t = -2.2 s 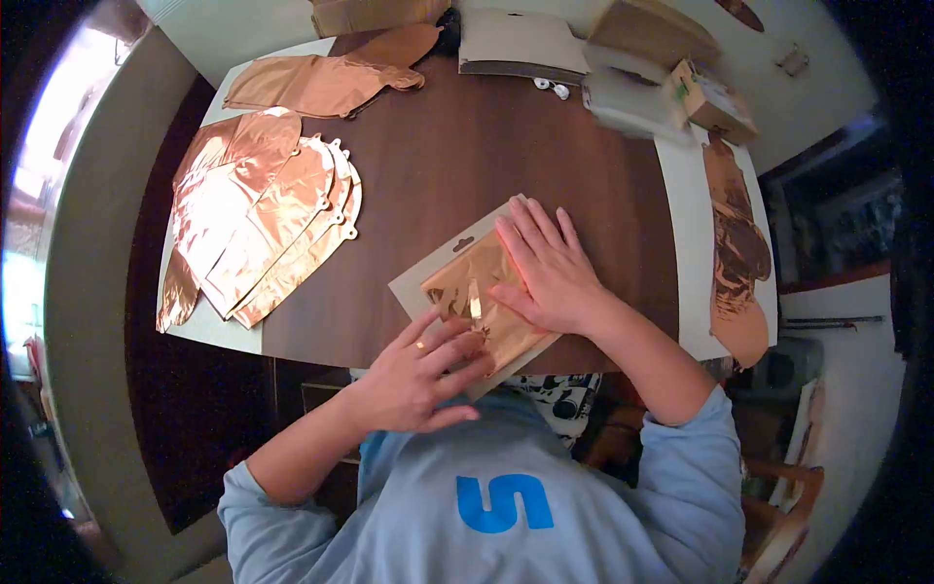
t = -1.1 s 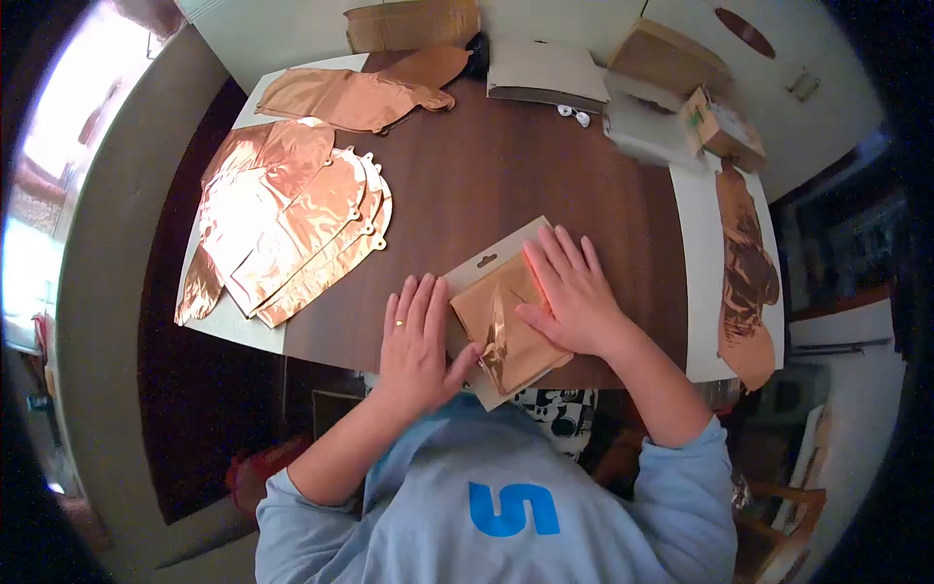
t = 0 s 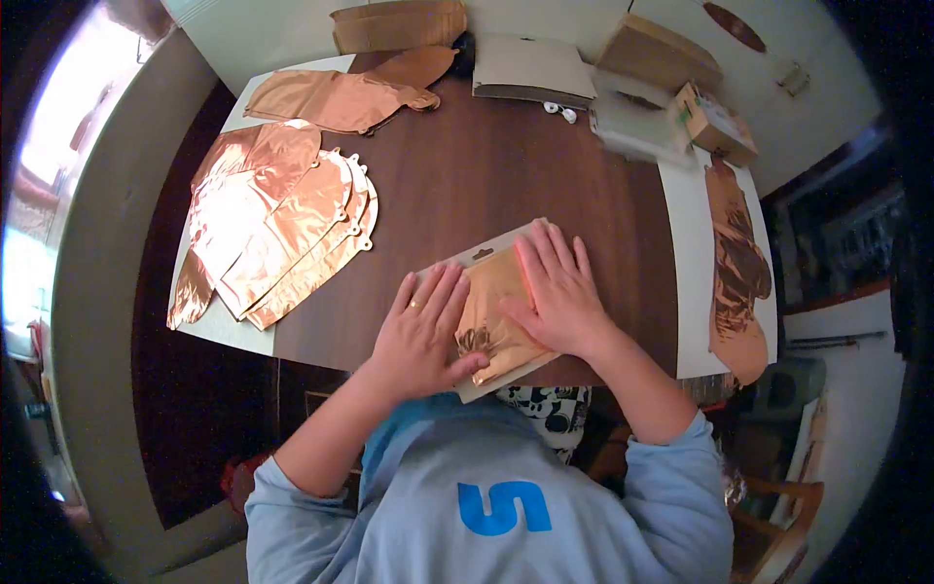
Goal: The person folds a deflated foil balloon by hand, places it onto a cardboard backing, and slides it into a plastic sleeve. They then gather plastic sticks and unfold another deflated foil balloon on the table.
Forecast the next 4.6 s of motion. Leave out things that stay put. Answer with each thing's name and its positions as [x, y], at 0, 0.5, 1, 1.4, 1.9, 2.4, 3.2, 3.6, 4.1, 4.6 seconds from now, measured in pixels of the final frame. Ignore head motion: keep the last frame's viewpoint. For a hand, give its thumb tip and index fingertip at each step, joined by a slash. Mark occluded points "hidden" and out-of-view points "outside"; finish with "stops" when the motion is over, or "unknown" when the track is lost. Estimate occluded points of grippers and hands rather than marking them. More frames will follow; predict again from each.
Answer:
folded rose-gold foil balloon: [496, 314] [519, 306] [531, 304] [530, 305] [528, 306] [530, 305] [544, 303] [546, 302] [552, 303] [539, 304]
cardboard backing card: [496, 310] [516, 304] [521, 300] stops
left hand: [485, 360]/[461, 278] [474, 334]/[493, 253] [526, 337]/[530, 254] unknown
right hand: [507, 301]/[528, 236] [607, 268]/[605, 242] [610, 296]/[604, 286] [576, 247]/[578, 258] [569, 257]/[572, 264] [585, 289]/[578, 294] [577, 330]/[560, 337] [575, 331]/[569, 334] [592, 338]/[591, 329] [556, 301]/[571, 259]

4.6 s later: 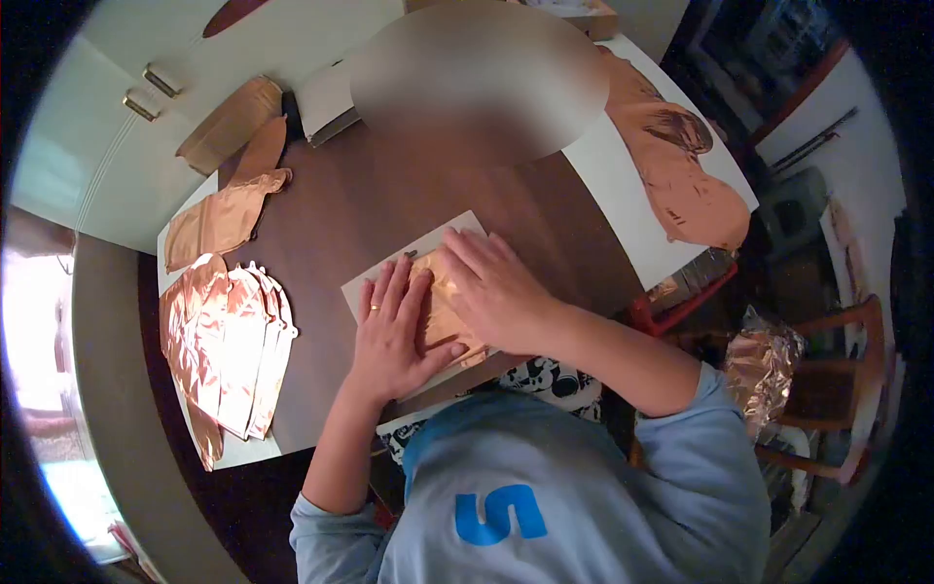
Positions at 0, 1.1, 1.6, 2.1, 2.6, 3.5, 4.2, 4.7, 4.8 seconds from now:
folded rose-gold foil balloon: [442, 308] [430, 316] [422, 312] [419, 317] [422, 318] [423, 304] [427, 328] [421, 304] [421, 306]
left hand: [462, 347]/[423, 272] [412, 352]/[372, 283] [459, 339]/[414, 281] [416, 356]/[366, 297] [415, 390]/[421, 357] [373, 327]/[382, 309] [373, 340]/[382, 318] [377, 323]/[383, 302] [379, 325]/[385, 306]
right hand: [457, 296]/[448, 250] [437, 320]/[430, 255] [440, 315]/[424, 254] [437, 317]/[421, 254] [437, 315]/[422, 254] [518, 313]/[508, 275] [486, 354]/[461, 341] [446, 307]/[460, 291] [443, 301]/[462, 283]

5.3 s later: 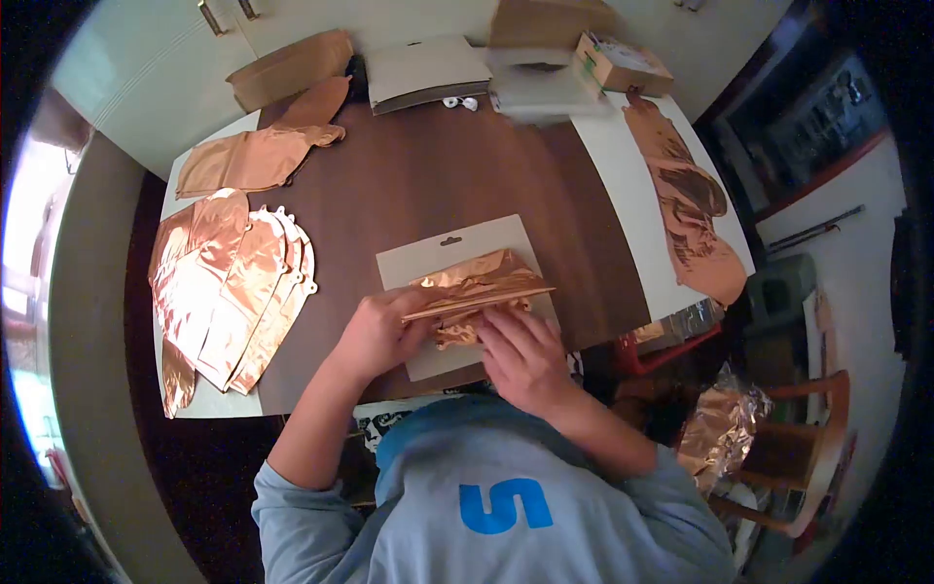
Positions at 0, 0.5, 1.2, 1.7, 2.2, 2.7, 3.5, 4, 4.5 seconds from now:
small white ribbon roll: [470, 104] [470, 104] [470, 104] [470, 104] [520, 197] [489, 327] hidden hidden hidden
left hand: [425, 316]/[436, 298] [440, 338]/[447, 311] [434, 331]/[445, 302] [436, 333]/[444, 300] [437, 331]/[443, 301] [417, 313]/[436, 281] [434, 332]/[446, 304] [454, 354]/[418, 274] [472, 339]/[433, 264]
right hand: [483, 356]/[481, 322] [484, 387]/[484, 365] [478, 283]/[475, 236] [473, 111]/[474, 107] [522, 204]/[531, 202] [489, 332]/[491, 320] [568, 333]/[551, 309] [476, 291]/[474, 238] [474, 293]/[477, 232]

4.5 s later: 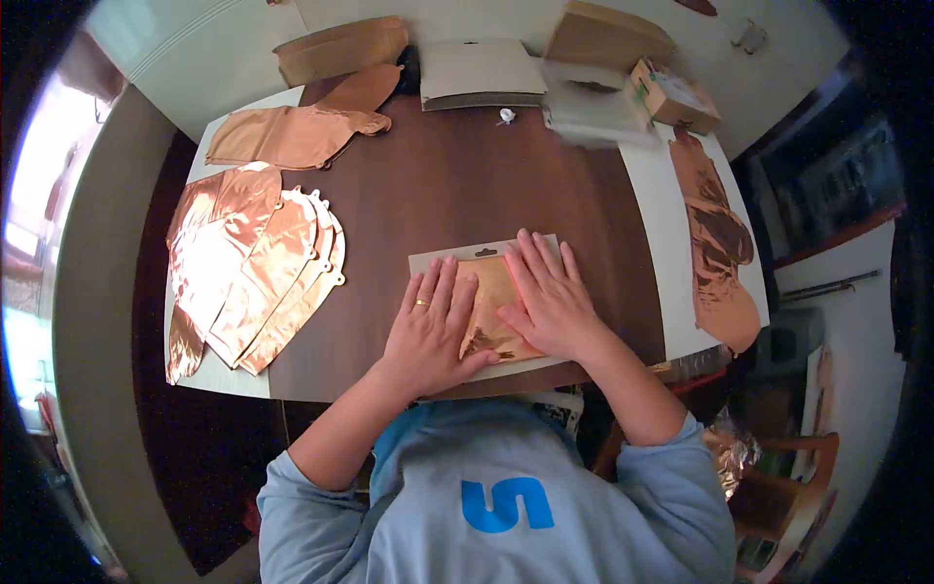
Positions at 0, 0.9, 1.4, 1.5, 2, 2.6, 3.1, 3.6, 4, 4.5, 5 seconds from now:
folded rose-gold foil balloon: [492, 311] [492, 313] [496, 322] [500, 346] [519, 357] [587, 341] [632, 333] [649, 308] [571, 381] [563, 390] [558, 381]
cardboard backing card: [490, 308] [491, 307] [492, 313] [496, 336] [506, 348] [573, 332] [614, 331] [621, 307] [549, 375] [553, 381] [550, 371]
clear plastic sleeve with printed warning: hidden hidden hidden hidden hidden hidden [604, 116] [615, 150] [556, 259] [519, 274] [521, 283]
left hand: [495, 355]/[468, 275] [506, 340]/[486, 271] [503, 351]/[486, 275] [506, 374]/[491, 301] [519, 388]/[507, 316] [547, 242]/[541, 205] [589, 109]/[584, 105] [612, 134]/[613, 125] [513, 316]/[522, 299] [505, 341]/[499, 335] [511, 350]/[509, 341]
right hand: [503, 308]/[515, 249] [501, 320]/[505, 257] [503, 327]/[512, 264] [509, 347]/[515, 286] [553, 405]/[540, 396] [612, 364]/[606, 348] [655, 358]/[642, 353] [686, 321]/[665, 298] [607, 385]/[585, 358] [594, 407]/[589, 383] [577, 406]/[579, 397]

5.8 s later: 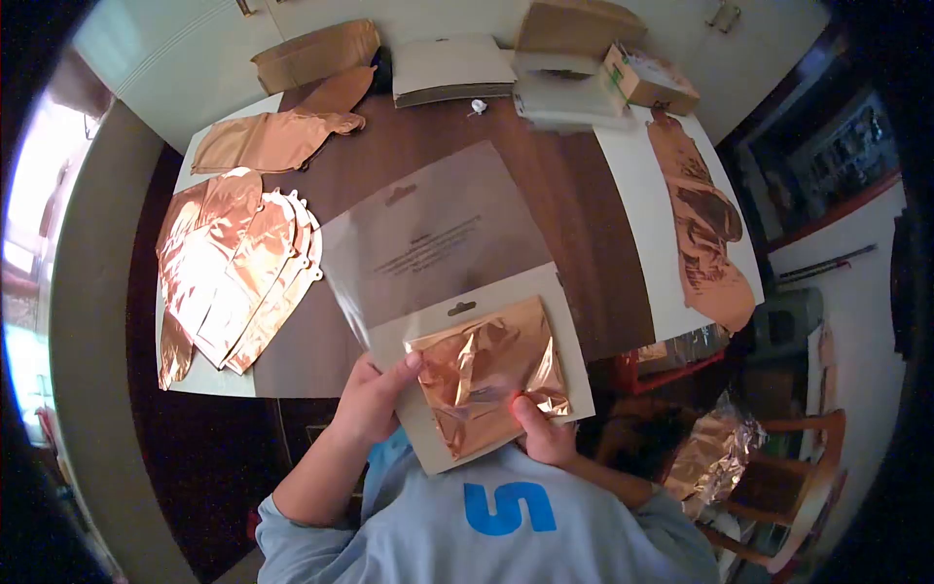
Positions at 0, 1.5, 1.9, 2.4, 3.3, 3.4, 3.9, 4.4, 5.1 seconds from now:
folded rose-gold foil balloon: [489, 377] [466, 393] [470, 377] [469, 367] [460, 385] [469, 414] [484, 441] [475, 398] [476, 342]
cardboard backing card: [480, 366] [460, 397] [468, 384] [470, 379] [459, 382] [470, 414] [477, 430] [466, 386] [466, 334]
clear plastic sleeve with printed warning: [438, 255] [437, 314] [433, 297] [437, 286] [447, 301] [464, 330] [473, 370] [464, 376] [466, 331]
left hand: [417, 356]/[428, 338] [400, 405]/[397, 401] [491, 351]/[486, 336] [492, 357]/[491, 337] [387, 367]/[368, 321] [409, 394]/[395, 346] [399, 413]/[411, 392] [429, 458]/[375, 386] [441, 418]/[397, 366]
right hand: [514, 405]/[513, 402] [513, 420]/[512, 393] [532, 390]/[519, 365] [508, 415]/[506, 400] [520, 467]/[497, 438] [560, 476]/[522, 442] [548, 379]/[529, 368] [535, 426]/[546, 377] [532, 388]/[554, 345]

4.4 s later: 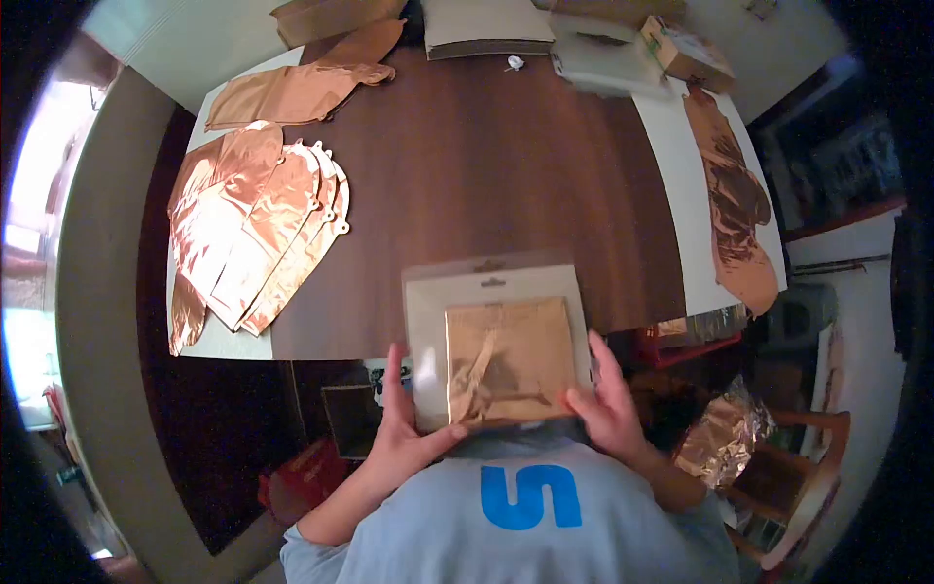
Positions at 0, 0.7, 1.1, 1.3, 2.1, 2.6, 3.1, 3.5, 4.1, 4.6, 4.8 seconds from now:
folded rose-gold foil balloon: [509, 362] [509, 303] [507, 300] [507, 298] [531, 291] [519, 283] [510, 280] [504, 275] [495, 267] stops
cardboard backing card: [499, 349] [499, 294] [496, 293] [497, 288] [529, 277] [510, 274] [499, 272] [494, 267] [483, 255] stops
clear plastic sleeve with printed warning: [498, 339] [499, 291] [496, 291] [497, 286] [529, 277] [510, 275] [499, 274] [494, 268] [483, 255] stops
thin peel-off adhesive liner strip: hidden hidden hidden hidden [546, 360] [565, 360] [566, 358] [569, 332] [648, 123] [673, 37] [664, 38]
left hand: [461, 426]/[404, 347] [470, 383]/[427, 326] [511, 318]/[477, 245] [528, 273]/[499, 209] [480, 352]/[462, 282] [498, 353]/[506, 291] [483, 350]/[491, 295] [512, 343]/[526, 294] [504, 340]/[513, 289] [499, 329]/[508, 283] [492, 327]/[508, 283]
right hand: [569, 394]/[580, 344] [565, 354]/[588, 310] [559, 367]/[548, 352] [531, 351]/[508, 355] [533, 351]/[521, 366] [580, 342]/[568, 358] [576, 343]/[573, 355] [572, 335]/[579, 307] [648, 124]/[648, 123] [687, 42]/[683, 40] [676, 40]/[676, 42]

